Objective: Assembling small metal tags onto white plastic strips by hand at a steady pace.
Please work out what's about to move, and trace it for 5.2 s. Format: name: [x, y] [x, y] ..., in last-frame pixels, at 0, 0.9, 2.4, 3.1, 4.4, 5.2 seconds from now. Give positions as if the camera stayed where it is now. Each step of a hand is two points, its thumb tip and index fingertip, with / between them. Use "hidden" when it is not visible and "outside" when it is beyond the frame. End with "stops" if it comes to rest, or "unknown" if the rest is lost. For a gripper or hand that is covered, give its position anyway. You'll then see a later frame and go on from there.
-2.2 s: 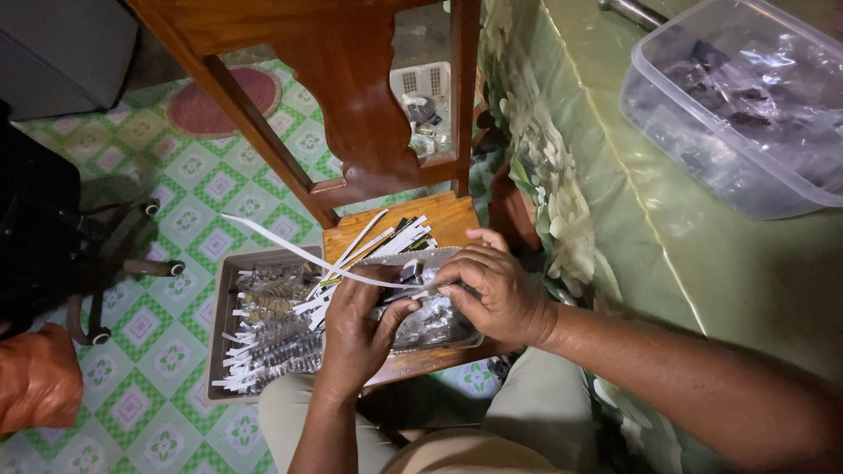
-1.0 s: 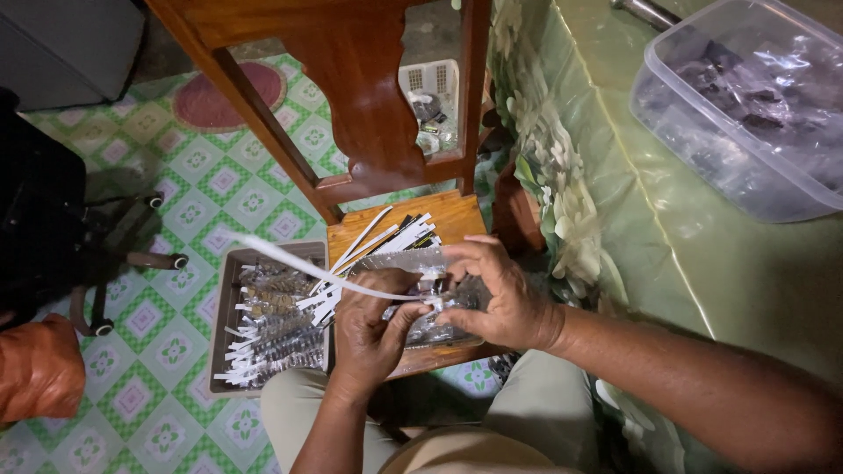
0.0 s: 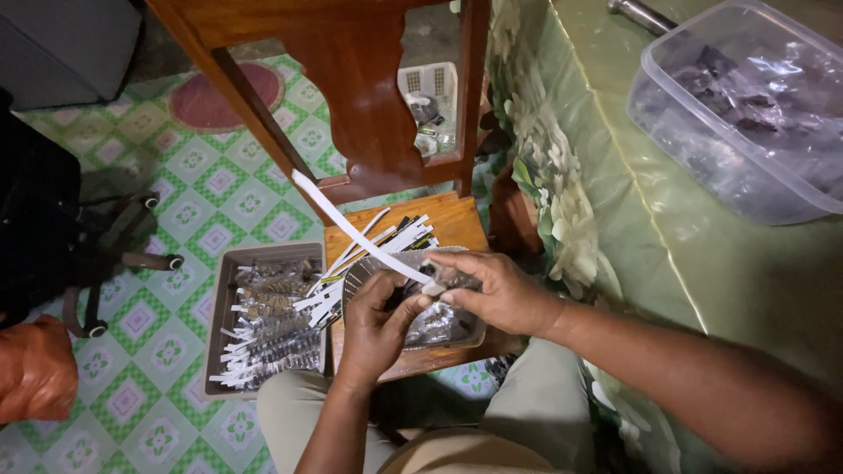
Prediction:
white strip with attached packets: [374, 250] [421, 200] [426, 188] [424, 187] [419, 199] [428, 196]
small dark stapler: [400, 291] [319, 336] hidden hidden hidden hidden
left hand: [431, 300]/[414, 289] [340, 327]/[328, 337] [409, 300]/[410, 295] [406, 297]/[406, 290] [412, 289]/[402, 275] [426, 273]/[419, 272]
right hand: [444, 296]/[426, 253] [451, 264]/[450, 237] [452, 258]/[456, 231] [454, 257]/[454, 231] [461, 259]/[443, 259] [448, 263]/[447, 259]

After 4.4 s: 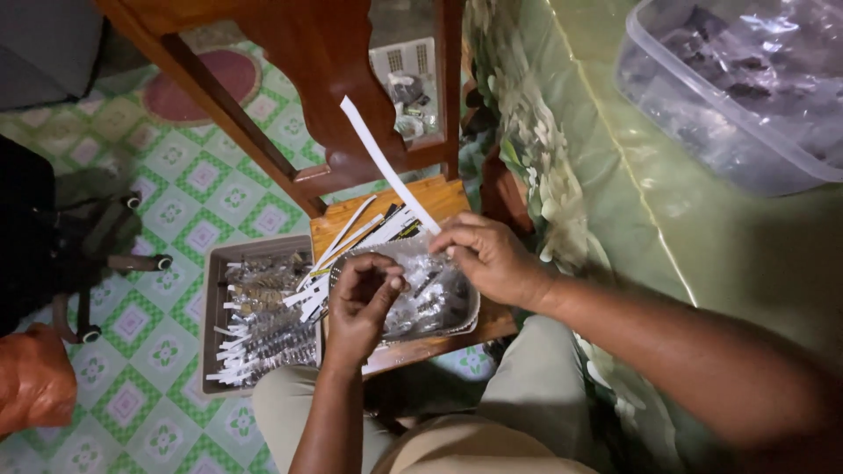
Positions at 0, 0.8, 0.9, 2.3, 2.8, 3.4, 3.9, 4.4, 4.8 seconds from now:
white strip with attached packets: [399, 187] [408, 183] [409, 184] [390, 203] [392, 201] [392, 200] [393, 201] [404, 182] [403, 181]
small clear filled packet: [415, 267] [415, 253] [415, 253] [432, 261] [434, 259] [438, 253] [441, 252] [443, 243] [447, 240]
left hand: [398, 281]/[387, 267] [410, 265]/[403, 264] [406, 264]/[401, 265] [407, 246]/[406, 246] [407, 243]/[403, 252] [410, 244]/[408, 255] [417, 244]/[415, 248] [339, 252]/[340, 247] [333, 324]/[326, 330]
right hand: [447, 247]/[428, 249] [433, 253]/[433, 249] [433, 253]/[433, 248] [441, 265]/[422, 235] [438, 274]/[422, 237] [434, 260]/[427, 239] [437, 251]/[429, 229] [443, 239]/[436, 221] [443, 236]/[435, 218]

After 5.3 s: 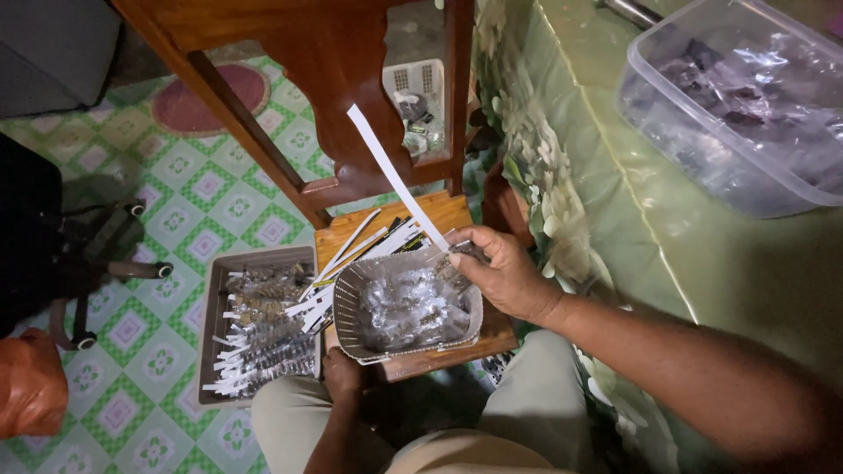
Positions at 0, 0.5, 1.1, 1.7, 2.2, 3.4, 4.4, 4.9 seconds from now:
white strip with attached packets: [408, 200] [403, 208] [379, 233] [361, 263] [360, 264] [382, 249] [461, 207] [458, 212]
small dark stapler: hidden [288, 290] [391, 281] [400, 285] [405, 288] [392, 286] [418, 302] [431, 324]
small clear filled packet: [456, 258] [455, 265] [446, 275] [446, 280] [451, 288] [446, 277] [464, 234] [459, 237]
left hand: [349, 354]/[342, 354] [297, 302]/[288, 290] [412, 297]/[389, 276] [425, 296]/[404, 264] [428, 299]/[413, 274] [421, 293]/[402, 279] [457, 316]/[428, 292] [448, 304]/[428, 283]
right hand: [452, 257]/[445, 244] [451, 263]/[442, 244] [447, 276]/[436, 259] [446, 288]/[432, 260] [439, 310]/[428, 257] [443, 295]/[430, 254] [462, 233]/[460, 206] [463, 231]/[455, 213]

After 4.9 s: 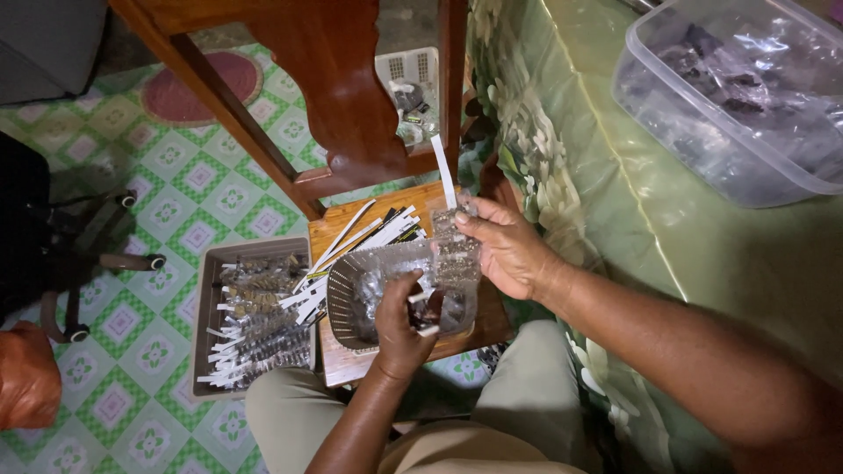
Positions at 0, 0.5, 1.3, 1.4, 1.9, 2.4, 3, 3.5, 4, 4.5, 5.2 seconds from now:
white strip with attached packets: [449, 198] [447, 196] [444, 194] [444, 192] [442, 184] [450, 181] [442, 174] stops
small dark stapler: [423, 311] [436, 315] [438, 317] [438, 318] [435, 319] [253, 298] hidden hidden hidden hidden hidden
left hand: [439, 292]/[420, 270] [434, 289]/[442, 271] [431, 295]/[443, 274] [429, 295]/[443, 273] [436, 302]/[439, 276] [279, 283]/[251, 282] [326, 324]/[336, 335] [279, 316]/[265, 318] [403, 305]/[408, 298] [432, 326]/[429, 305] [429, 317]/[421, 302]
right hand: [454, 217]/[446, 199] [452, 216]/[443, 198] [442, 247]/[435, 199] [441, 249]/[431, 202] [447, 246]/[435, 202] [458, 237]/[448, 196] [453, 239]/[441, 195] stops

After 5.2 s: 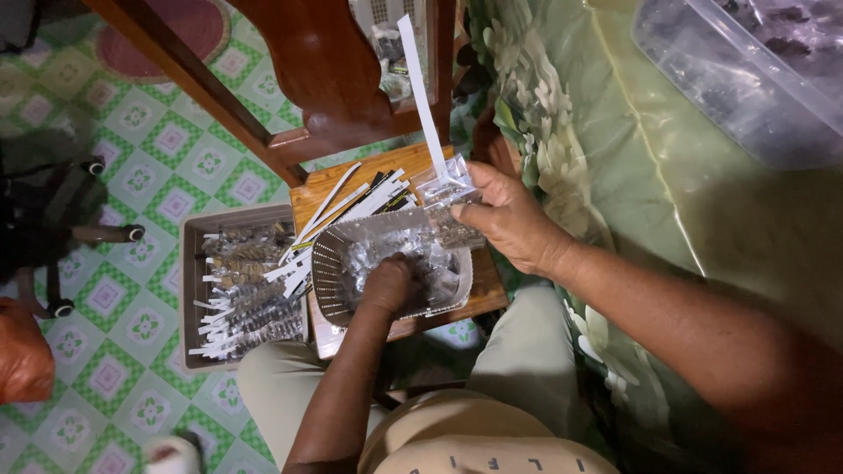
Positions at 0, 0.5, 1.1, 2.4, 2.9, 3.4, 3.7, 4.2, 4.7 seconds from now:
white strip with attached packets: [431, 137] [431, 138] [431, 137] [430, 139] [414, 154] [407, 159] stops
small clear filled packet: [443, 184] [443, 185] [443, 185] [443, 183] [431, 192] [428, 198] stops
small clear filled packet: hidden hidden hidden [409, 261] [409, 234] [415, 237] [416, 236] [416, 238] [423, 235]
left hand: [423, 289]/[414, 274] [418, 286]/[404, 266] [415, 271]/[412, 261] [392, 250]/[388, 247] [383, 240]/[380, 230] [400, 244]/[402, 235] [406, 239]/[404, 237] [395, 235]/[403, 246] [415, 241]/[412, 241]
right hand: [445, 212]/[434, 163] [445, 211]/[432, 160] [448, 209]/[436, 164] [458, 208]/[449, 140] [447, 219]/[417, 206] [424, 234]/[423, 221] [424, 234]/[424, 229] stops

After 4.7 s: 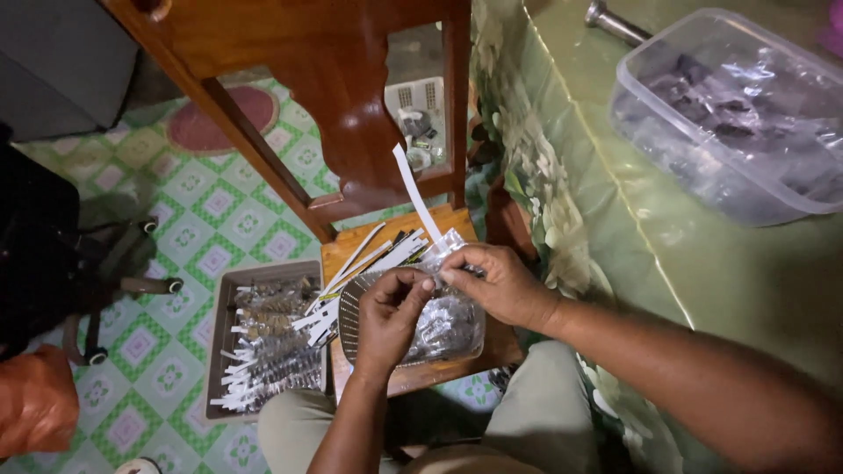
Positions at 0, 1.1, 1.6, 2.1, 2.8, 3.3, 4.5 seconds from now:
white strip with attached packets: [424, 215] [392, 228] [391, 235] [395, 235] [396, 239] [406, 228] [395, 245]
left hand: [434, 280]/[430, 280] [421, 275]/[416, 271] [420, 273]/[416, 274] [427, 272]/[421, 280] [436, 278]/[429, 278] [305, 326]/[308, 328] [362, 315]/[352, 285]
right hand: [443, 272]/[440, 270] [447, 286]/[430, 264] [447, 289]/[428, 272] [441, 287]/[435, 279] [444, 279]/[443, 278] [446, 270]/[444, 269] [447, 286]/[447, 284]

